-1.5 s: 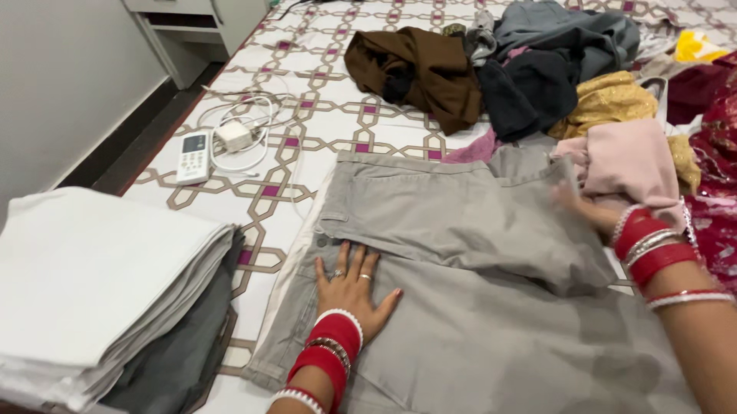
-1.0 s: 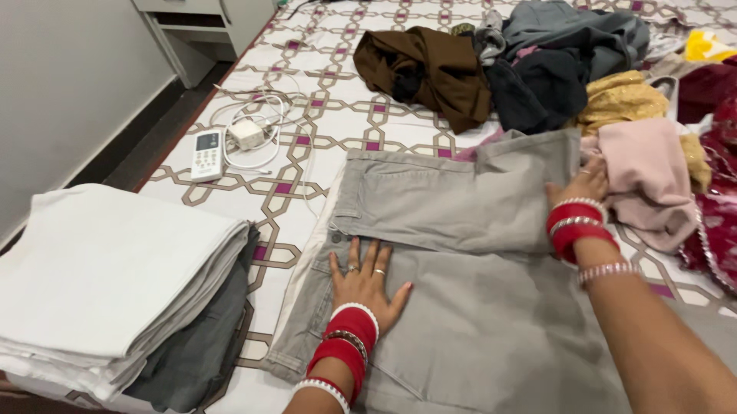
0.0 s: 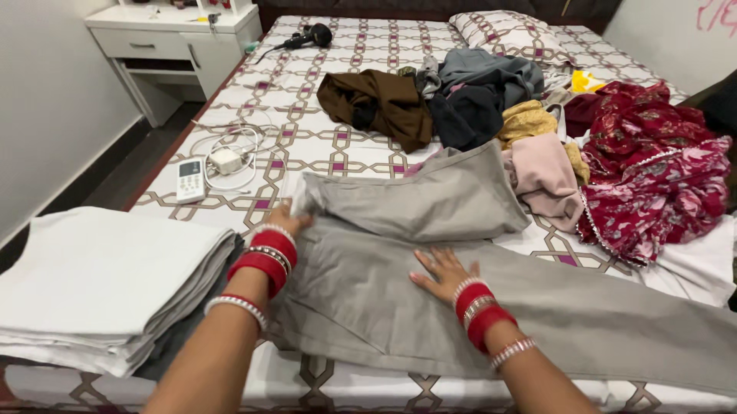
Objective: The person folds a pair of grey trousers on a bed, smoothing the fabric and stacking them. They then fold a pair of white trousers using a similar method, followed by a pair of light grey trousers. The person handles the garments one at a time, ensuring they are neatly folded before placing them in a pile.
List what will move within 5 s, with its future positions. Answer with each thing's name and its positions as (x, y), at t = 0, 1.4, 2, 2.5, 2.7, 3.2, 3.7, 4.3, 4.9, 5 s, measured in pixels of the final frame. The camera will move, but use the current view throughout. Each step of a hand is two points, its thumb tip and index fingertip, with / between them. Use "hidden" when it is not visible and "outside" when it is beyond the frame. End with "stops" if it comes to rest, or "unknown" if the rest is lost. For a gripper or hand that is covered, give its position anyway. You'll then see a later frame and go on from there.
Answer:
grey trousers: (432, 259) (395, 278) (400, 273) (406, 273) (407, 271) (412, 278) stops
left hand: (310, 215)/(291, 200) (399, 275)/(369, 246) (397, 261)/(367, 238) (419, 341)/(402, 286) (343, 360)/(360, 312) (305, 370)/(327, 326) (403, 292)/(390, 263) (391, 268)/(383, 238) (398, 277)/(383, 251) (400, 285)/(386, 257)
right hand: (412, 281)/(418, 253) (580, 275)/(589, 257) (652, 254)/(658, 238) (499, 335)/(467, 309) (547, 327)/(517, 305) (564, 375)/(543, 328) (461, 326)/(468, 296) (386, 349)/(383, 309) (590, 305)/(623, 290) (552, 298)/(584, 283)

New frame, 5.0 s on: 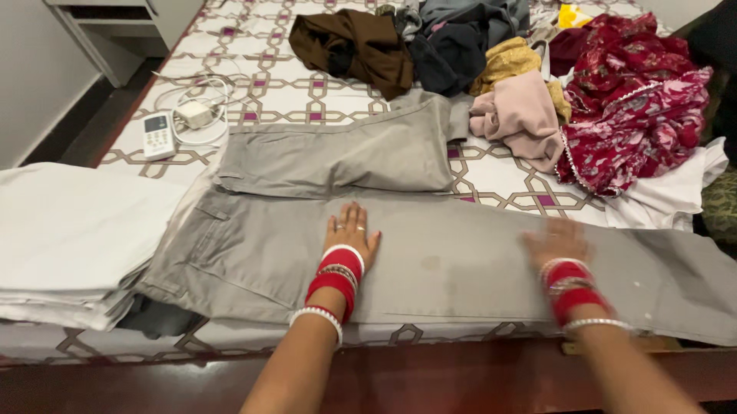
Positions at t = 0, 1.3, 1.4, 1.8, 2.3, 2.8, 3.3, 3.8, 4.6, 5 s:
grey trousers: (386, 227) (365, 227) (340, 227) (328, 227) (321, 229) stops
left hand: (377, 232)/(361, 206) (204, 180)/(188, 159) (178, 179)/(167, 154) (261, 199)/(264, 199) (389, 247)/(355, 216) (422, 246)/(398, 213) (426, 243)/(402, 211) (422, 241)/(402, 210) (417, 241)/(403, 213) (414, 240)/(402, 213)
right hand: (524, 235)/(555, 219) (342, 248)/(351, 214) (322, 246)/(332, 211) (298, 264)/(300, 227) (510, 236)/(537, 214) (562, 250)/(565, 221) (681, 254)/(722, 273) (448, 266)/(460, 228) (458, 240)/(469, 212) (611, 247)/(631, 232)

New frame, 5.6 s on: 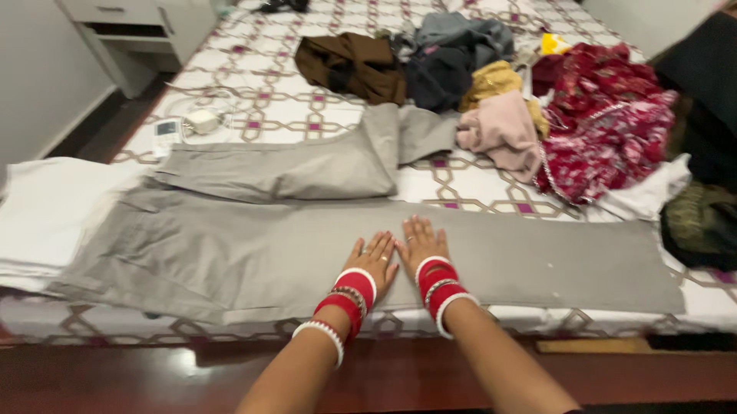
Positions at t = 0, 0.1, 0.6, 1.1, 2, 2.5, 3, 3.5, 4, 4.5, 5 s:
grey trousers: (317, 224) (317, 224) (317, 224) (317, 224) (317, 224) (314, 209) (304, 241) (296, 256) (272, 269) (313, 256) (342, 256)
left hand: (396, 264)/(391, 236) (370, 271)/(363, 240) (294, 252)/(280, 227) (301, 247)/(285, 220) (303, 182)/(300, 150) (298, 175)/(286, 150) (290, 215)/(294, 206) (223, 259)/(238, 234) (188, 295)/(227, 240) (193, 292)/(231, 237) (282, 298)/(285, 239)
right hand: (397, 243)/(408, 219) (388, 244)/(397, 221) (324, 289)/(335, 251) (371, 244)/(382, 217) (369, 230)/(386, 204) (369, 229)/(386, 201) (371, 236)/(389, 218) (384, 261)/(392, 238) (352, 201)/(296, 188) (405, 276)/(413, 256) (476, 232)/(490, 235)

